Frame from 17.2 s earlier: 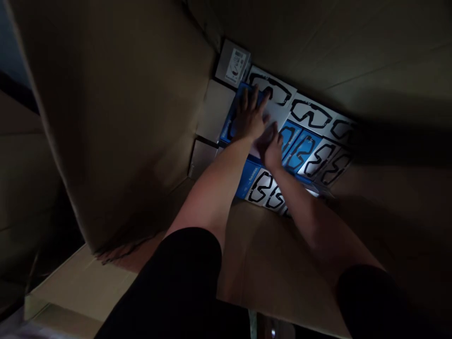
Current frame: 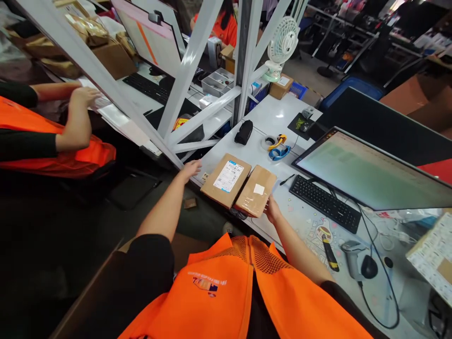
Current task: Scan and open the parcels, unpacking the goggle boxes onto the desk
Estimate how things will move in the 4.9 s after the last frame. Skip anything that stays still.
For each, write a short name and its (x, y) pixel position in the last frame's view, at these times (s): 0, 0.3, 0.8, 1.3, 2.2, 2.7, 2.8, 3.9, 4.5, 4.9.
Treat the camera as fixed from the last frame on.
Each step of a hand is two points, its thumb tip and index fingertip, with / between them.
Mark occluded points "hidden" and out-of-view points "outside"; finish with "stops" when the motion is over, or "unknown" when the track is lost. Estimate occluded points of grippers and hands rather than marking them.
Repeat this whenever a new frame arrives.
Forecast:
small brown cardboard parcel: (256, 191) (255, 190) (284, 219) (295, 233) (302, 230) (301, 231) (302, 231) (305, 228) (304, 228) (301, 231)
grey barcode scanner: (352, 256) (352, 256) (352, 256) (357, 251) (344, 245) hidden hidden (336, 261) (333, 257) (350, 245)
left hand: (202, 162)/(203, 165) (179, 204)/(183, 203) (263, 239)/(261, 229) (292, 237)/(279, 219) (301, 233)/(290, 211) (300, 234)/(288, 212) (300, 235)/(289, 212) (306, 231)/(294, 209) (305, 232)/(295, 209) (299, 237)/(289, 214)
right hand: (272, 191)/(262, 192) (259, 193)/(263, 188) (298, 230)/(291, 223) (349, 255)/(360, 252) (344, 254)/(345, 251) (341, 233)/(351, 226) (332, 225)/(336, 217) (342, 274)/(335, 258) (340, 270)/(336, 258) (346, 252)/(353, 247)

